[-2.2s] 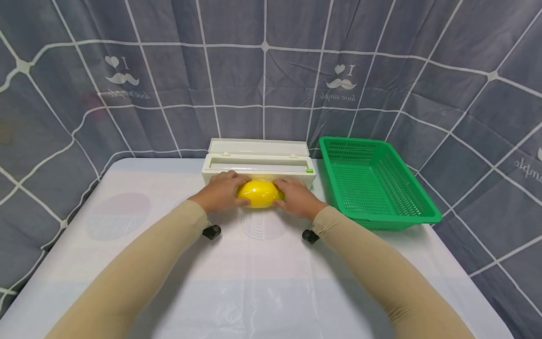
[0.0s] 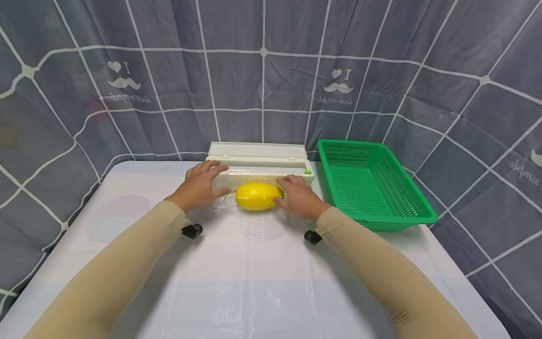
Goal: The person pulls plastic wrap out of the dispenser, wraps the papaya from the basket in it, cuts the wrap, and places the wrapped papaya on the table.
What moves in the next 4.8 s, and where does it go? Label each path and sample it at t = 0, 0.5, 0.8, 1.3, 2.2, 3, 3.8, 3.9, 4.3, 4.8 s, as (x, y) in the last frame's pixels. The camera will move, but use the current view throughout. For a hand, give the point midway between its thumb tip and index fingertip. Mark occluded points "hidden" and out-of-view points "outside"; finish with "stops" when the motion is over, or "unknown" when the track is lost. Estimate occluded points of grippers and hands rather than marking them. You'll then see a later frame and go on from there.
right hand: (272, 189) (291, 168) (299, 166) (298, 168) (303, 171) stops

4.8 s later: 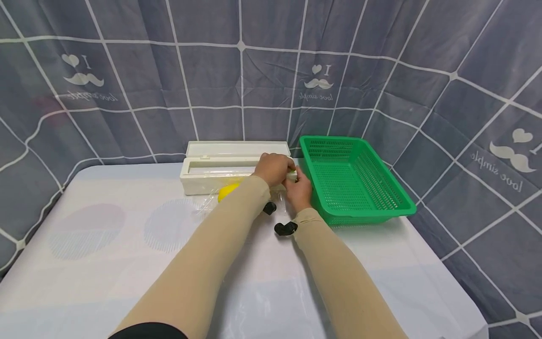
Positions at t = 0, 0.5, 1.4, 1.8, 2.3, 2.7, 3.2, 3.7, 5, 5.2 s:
clear plastic wrap sheet: (207, 202) (207, 202) (207, 202) (207, 202) (207, 202) (207, 202) (207, 202) (207, 202) (241, 189) (242, 189)
small green cutter slider: (287, 170) (284, 169) hidden hidden hidden hidden hidden (185, 174) hidden hidden
left hand: (289, 169) (281, 170) (277, 171) (259, 171) (239, 173) (215, 174) (188, 176) (183, 176) (196, 175) (196, 175)

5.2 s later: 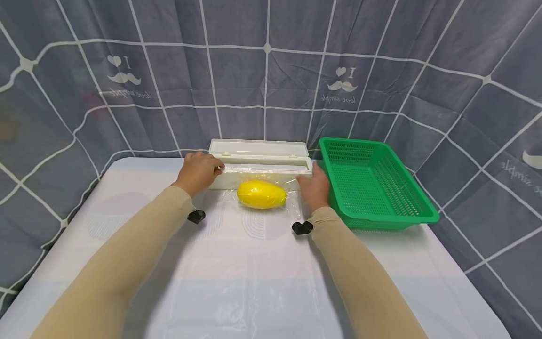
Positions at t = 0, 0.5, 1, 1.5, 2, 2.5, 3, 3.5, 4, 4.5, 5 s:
yellow papaya: (262, 194) (262, 194) (262, 194) (262, 194) (262, 194) (262, 194) (262, 194) (262, 210) stops
clear plastic wrap sheet: (261, 186) (260, 187) (259, 189) (260, 191) (261, 195) (261, 200) (262, 205) (262, 211) stops
left hand: (219, 171) (217, 171) (212, 172) (212, 176) (215, 183) (214, 192) (214, 205) (214, 217) (221, 216) (225, 204) (251, 205)
right hand: (303, 169) (295, 173) (293, 175) (294, 176) (296, 180) (299, 188) (299, 202) (296, 207) (294, 209) (296, 200) (269, 207)

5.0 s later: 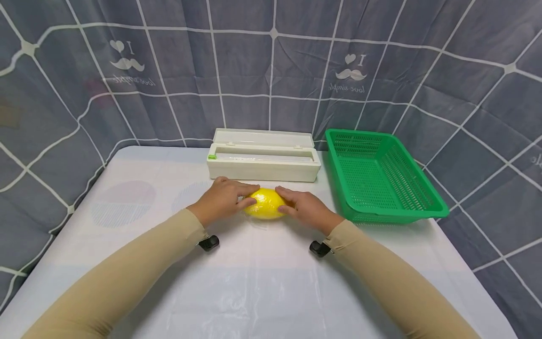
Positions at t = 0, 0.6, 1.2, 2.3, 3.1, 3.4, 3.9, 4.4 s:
clear plastic wrap sheet: (266, 204) (266, 203) (267, 202) (269, 206) (271, 216) stops
left hand: (255, 196) (254, 193) (261, 192) (260, 197) (260, 197) (263, 206) (264, 220) (262, 240)

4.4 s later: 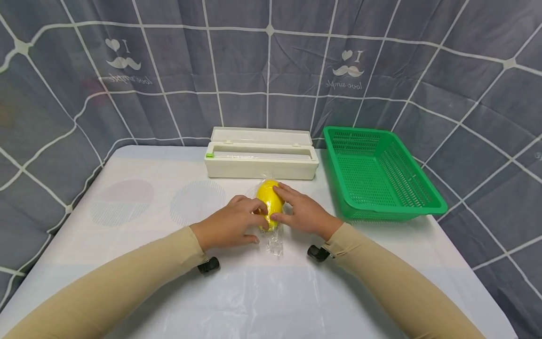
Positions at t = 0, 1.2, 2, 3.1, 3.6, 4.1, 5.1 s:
clear plastic wrap sheet: (271, 214) (269, 211) (269, 207) (268, 204) (269, 203) (270, 203) (275, 203)
left hand: (259, 239) (259, 231) (261, 222) (259, 208) (265, 204) (266, 202) (274, 204)
right hand: (269, 202) (273, 198) (269, 223) (271, 205) (269, 203) (271, 202) (277, 197)

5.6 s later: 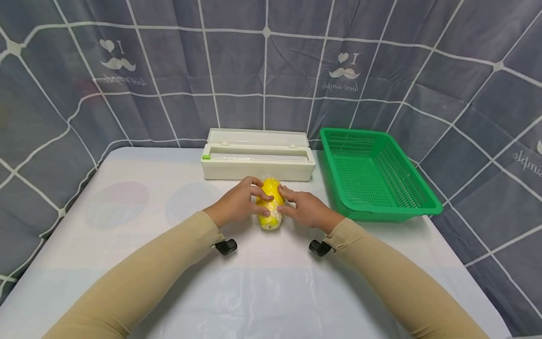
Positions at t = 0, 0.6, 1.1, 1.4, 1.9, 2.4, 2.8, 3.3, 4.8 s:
clear plastic wrap sheet: (270, 205) (267, 207) (264, 206) (264, 207) (264, 206) (261, 208) (266, 211) (269, 210) (269, 218)
right hand: (274, 198) (270, 199) (265, 197) (264, 201) (267, 199) (274, 199) (276, 195) (280, 202) (271, 212)

